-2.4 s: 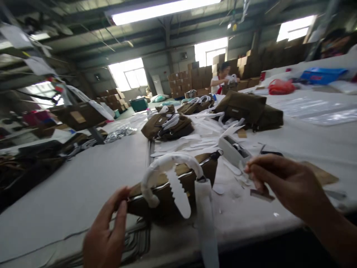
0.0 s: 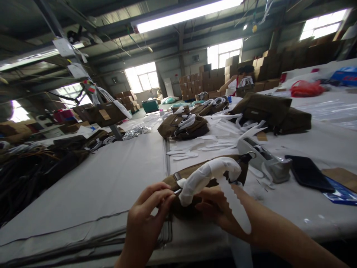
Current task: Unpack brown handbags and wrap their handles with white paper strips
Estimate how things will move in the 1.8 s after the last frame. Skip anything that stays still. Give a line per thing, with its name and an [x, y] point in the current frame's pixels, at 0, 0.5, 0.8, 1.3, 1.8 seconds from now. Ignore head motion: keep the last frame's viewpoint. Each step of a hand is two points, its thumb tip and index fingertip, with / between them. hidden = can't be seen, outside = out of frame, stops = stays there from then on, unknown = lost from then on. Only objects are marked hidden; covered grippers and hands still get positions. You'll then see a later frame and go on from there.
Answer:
brown handbag with wrapped handles and strap: [202, 188] [199, 190] [196, 189] [196, 187] [195, 183]
brown paper hang tag: hidden [214, 226] [213, 232] [211, 222] [210, 218]
left hand: [169, 196]/[173, 197] [162, 203]/[162, 205] [192, 219]/[196, 220] [197, 213]/[200, 207] [198, 209]/[199, 206]
right hand: [204, 210]/[196, 211] [203, 217]/[193, 199] [204, 210]/[205, 209] [204, 202]/[202, 197] [206, 199]/[205, 193]

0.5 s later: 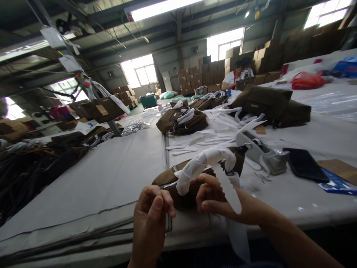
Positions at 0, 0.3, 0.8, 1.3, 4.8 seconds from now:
brown handbag with wrapped handles and strap: [196, 182] [194, 182] [194, 180] [194, 176] [192, 176]
brown paper hang tag: [211, 216] [210, 221] [208, 212] [208, 209] [202, 202]
left hand: [160, 195]/[160, 197] [190, 210]/[194, 210] [196, 205]/[198, 199] [196, 201]/[197, 197] [180, 200]/[177, 189]
right hand: [201, 208]/[191, 191] [202, 202]/[202, 201] [202, 194]/[200, 189] [204, 191]/[203, 185] [220, 192]/[215, 187]

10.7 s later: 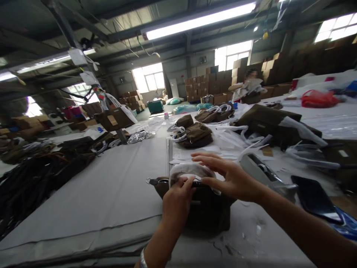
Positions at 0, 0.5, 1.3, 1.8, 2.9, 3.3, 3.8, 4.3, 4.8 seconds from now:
brown handbag with two white-wrapped handles: [198, 205] [200, 202] [202, 202] [202, 202] [204, 202] [209, 197] [213, 197] [215, 199] [212, 199]
left hand: [190, 188]/[193, 178] [202, 202]/[204, 203] [206, 197]/[213, 197] [194, 191]/[200, 181] [201, 193]/[205, 187] [213, 189]/[215, 183] [217, 192]/[218, 187] [200, 193]/[209, 187] [204, 195]/[210, 191]
right hand: [204, 180]/[193, 160] [220, 199]/[216, 190] [217, 189]/[215, 179] [236, 204]/[234, 198] [242, 199]/[237, 195] [247, 201]/[242, 197] [245, 191]/[242, 188] [239, 186]/[236, 182] [233, 181]/[228, 174]

